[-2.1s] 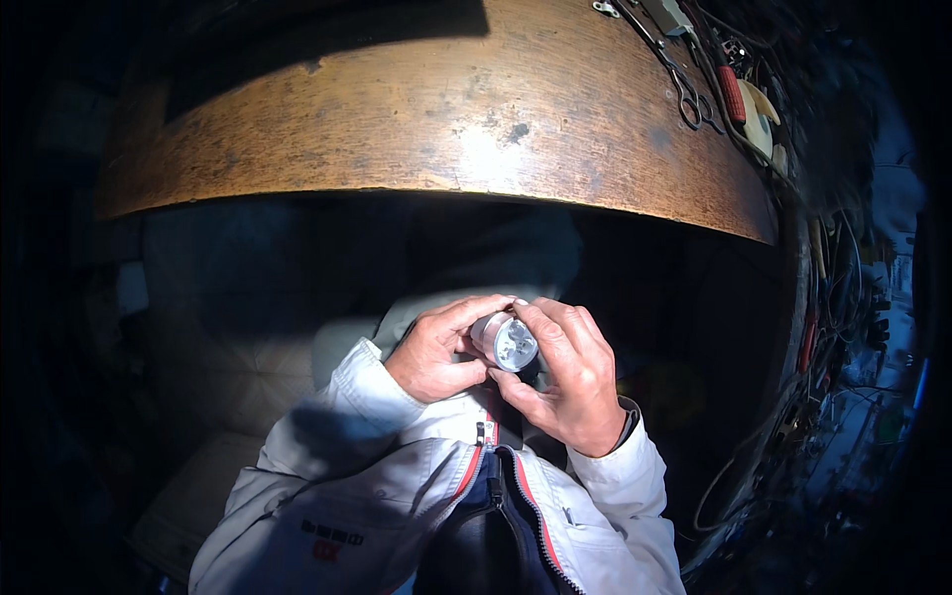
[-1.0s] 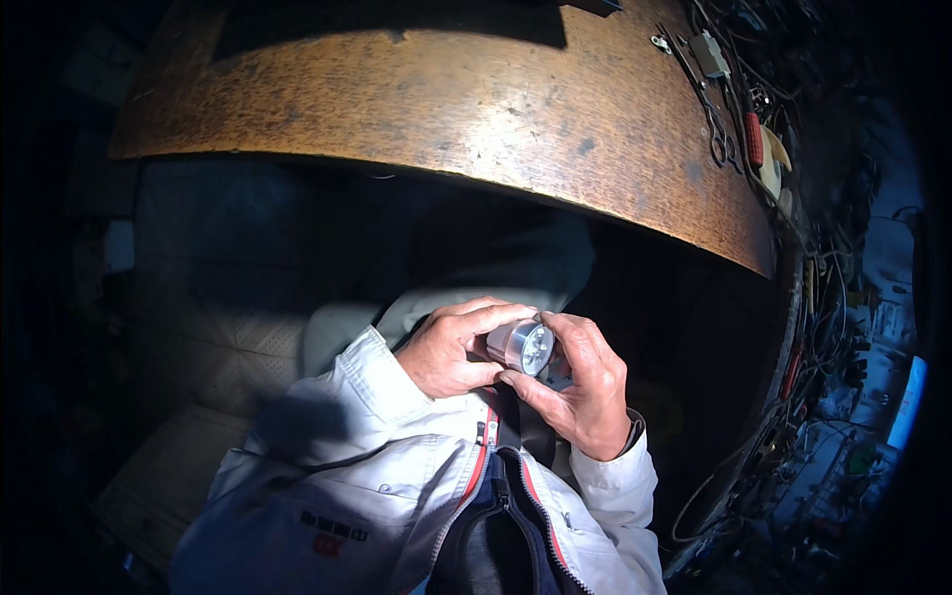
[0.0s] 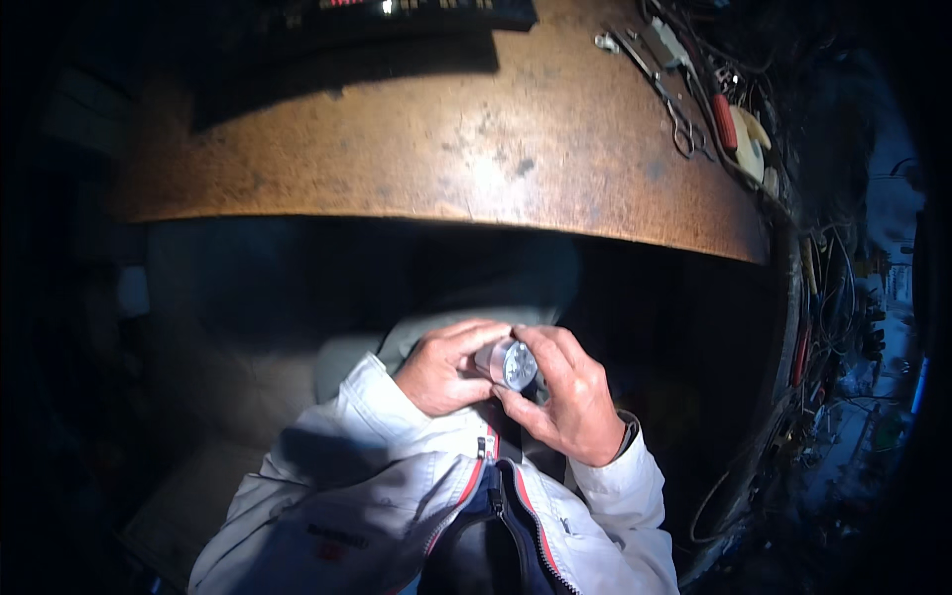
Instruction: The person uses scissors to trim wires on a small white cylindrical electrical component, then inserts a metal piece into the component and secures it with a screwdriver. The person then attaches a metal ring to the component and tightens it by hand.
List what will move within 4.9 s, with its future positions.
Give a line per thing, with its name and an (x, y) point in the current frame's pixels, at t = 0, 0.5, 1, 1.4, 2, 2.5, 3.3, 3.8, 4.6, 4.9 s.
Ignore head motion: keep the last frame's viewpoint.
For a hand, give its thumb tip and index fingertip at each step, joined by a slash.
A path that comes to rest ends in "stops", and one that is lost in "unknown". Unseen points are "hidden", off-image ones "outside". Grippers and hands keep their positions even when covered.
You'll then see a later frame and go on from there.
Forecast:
small white cylindrical component: (491, 360) (485, 348) (487, 348) (489, 352) (481, 352) (473, 353) (500, 358) stops
left hand: (492, 388)/(510, 331) (493, 377)/(503, 322) (501, 379)/(506, 325) (500, 378)/(505, 325) (493, 394)/(503, 326) (480, 391)/(491, 322) (507, 391)/(514, 332) (512, 394)/(518, 335) stops
right hand: (506, 386)/(520, 328) (493, 382)/(511, 327) (489, 385)/(512, 328) (491, 384)/(518, 329) (487, 389)/(517, 328) (480, 384)/(510, 326) (516, 391)/(523, 330) (519, 392)/(527, 333) (520, 390)/(526, 331) (521, 383)/(531, 331)

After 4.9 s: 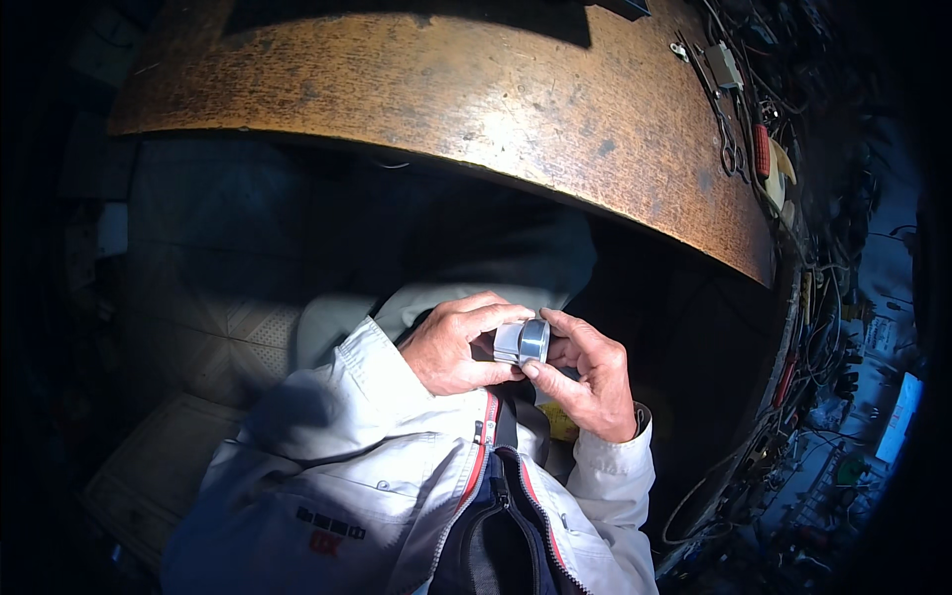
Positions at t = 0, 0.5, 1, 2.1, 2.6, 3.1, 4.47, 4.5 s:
right hand: (524, 369)/(539, 316) (521, 377)/(535, 319) (526, 365)/(540, 317) (520, 376)/(536, 313) (521, 365)/(538, 316) (524, 351)/(540, 335) (518, 352)/(539, 323) (519, 352)/(539, 322)

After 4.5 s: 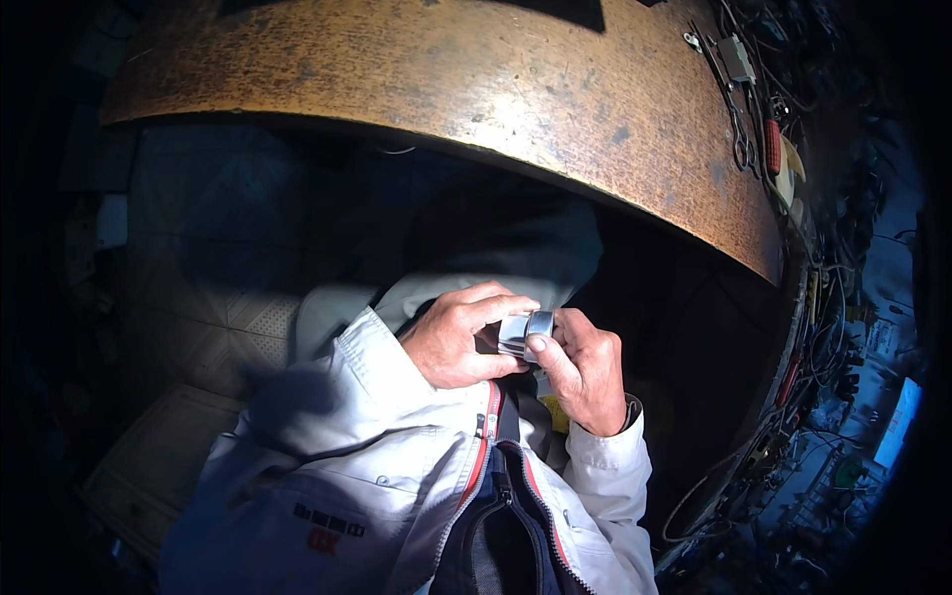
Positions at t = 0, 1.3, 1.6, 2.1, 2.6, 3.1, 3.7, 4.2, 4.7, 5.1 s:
left hand: (516, 366)/(532, 307) (516, 366)/(533, 307) (520, 366)/(533, 306) (518, 364)/(533, 305) (518, 367)/(532, 304) (519, 365)/(533, 303) (519, 365)/(532, 305) (517, 364)/(533, 303) (514, 364)/(528, 305) (509, 347)/(522, 297)
right hand: (522, 345)/(543, 314) (524, 364)/(541, 308) (526, 359)/(541, 311) (527, 348)/(542, 323) (530, 334)/(546, 341) (525, 358)/(544, 303) (526, 347)/(542, 325) (527, 358)/(547, 305) (526, 336)/(546, 330) (517, 350)/(534, 302)

